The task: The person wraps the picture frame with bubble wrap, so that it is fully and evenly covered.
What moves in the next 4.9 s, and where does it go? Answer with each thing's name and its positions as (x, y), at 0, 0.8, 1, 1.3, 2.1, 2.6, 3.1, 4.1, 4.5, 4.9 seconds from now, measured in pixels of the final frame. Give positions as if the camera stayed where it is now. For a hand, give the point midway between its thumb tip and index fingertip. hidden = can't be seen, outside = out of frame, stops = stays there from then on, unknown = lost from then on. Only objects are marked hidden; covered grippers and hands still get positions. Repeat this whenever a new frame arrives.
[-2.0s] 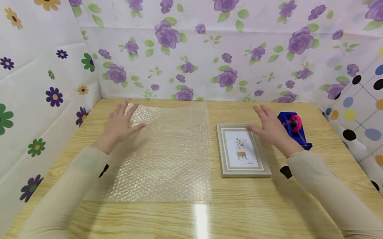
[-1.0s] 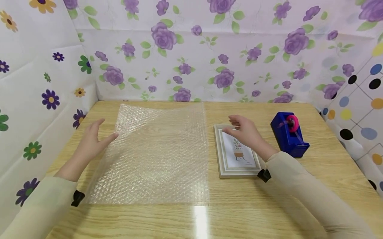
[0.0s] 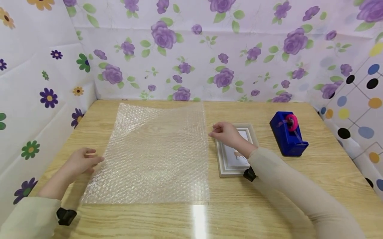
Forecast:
clear bubble wrap sheet: (156, 153) (157, 152) (158, 152) (159, 153) (162, 158) (167, 158) stops
left hand: (99, 153) (105, 160) (106, 158) (108, 157) (110, 155) (108, 153) (104, 162) (104, 147) (102, 138) (104, 140)
right hand: (208, 130) (204, 131) (206, 129) (206, 130) (209, 132) (214, 132) (219, 135) (227, 138) (227, 143) (228, 145)

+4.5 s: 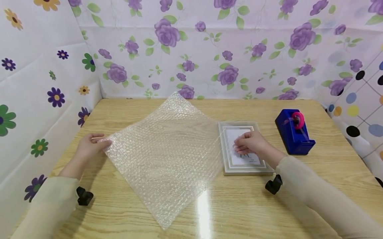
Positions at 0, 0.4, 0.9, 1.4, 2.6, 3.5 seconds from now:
left hand: (108, 137) (110, 139) (107, 138) (103, 140) (102, 144) (102, 145)
right hand: (231, 142) (232, 143) (237, 139) (250, 137) (258, 148) (258, 145)

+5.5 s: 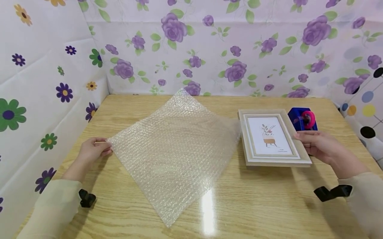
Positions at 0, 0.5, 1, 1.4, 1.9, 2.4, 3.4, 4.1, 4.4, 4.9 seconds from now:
clear bubble wrap sheet: (177, 151) (178, 151) (181, 151) (188, 150) (198, 150) (208, 151) (220, 152) stops
beige picture frame: (271, 137) (275, 131) (281, 126) (276, 123) (267, 122) (253, 122) (229, 129) (222, 134) (222, 137) (223, 137)
left hand: (110, 141) (110, 140) (113, 140) (119, 139) (130, 140) (139, 142) (149, 142) stops

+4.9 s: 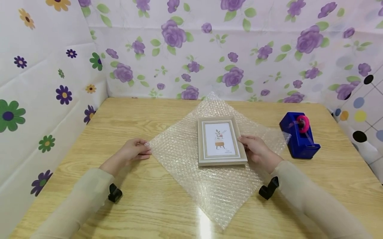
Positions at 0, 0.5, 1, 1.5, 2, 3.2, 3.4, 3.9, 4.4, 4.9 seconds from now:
clear bubble wrap sheet: (218, 154) (218, 154) (219, 153) (218, 152) (219, 153) (218, 153) (218, 152) (217, 149) stops
left hand: (149, 145) (149, 144) (148, 142) (147, 139) (149, 138) (179, 174) (179, 174) (177, 172) (174, 173) (171, 171)
right hand: (235, 137) (234, 136) (235, 138) (236, 140) (237, 147) (237, 179) (237, 179) (236, 178) (235, 175) (234, 173)

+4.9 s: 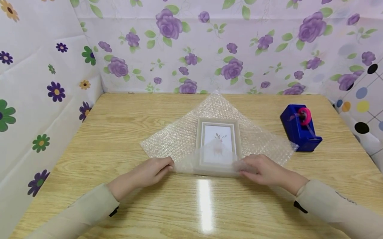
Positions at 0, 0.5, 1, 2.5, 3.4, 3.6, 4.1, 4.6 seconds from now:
left hand: (170, 168) (172, 165) (173, 163) (197, 174) (199, 174) (199, 174) (203, 175) (203, 174)
right hand: (235, 168) (232, 161) (231, 158) (232, 158) (232, 157) (232, 158) (233, 158) (227, 125)

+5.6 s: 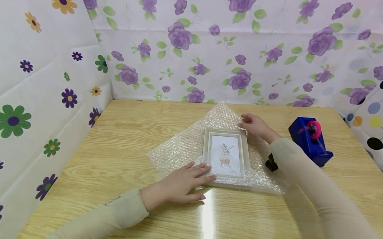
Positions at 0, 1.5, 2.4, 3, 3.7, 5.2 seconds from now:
right hand: (236, 120) (230, 125) (227, 141) (223, 145) (221, 155) (220, 158)

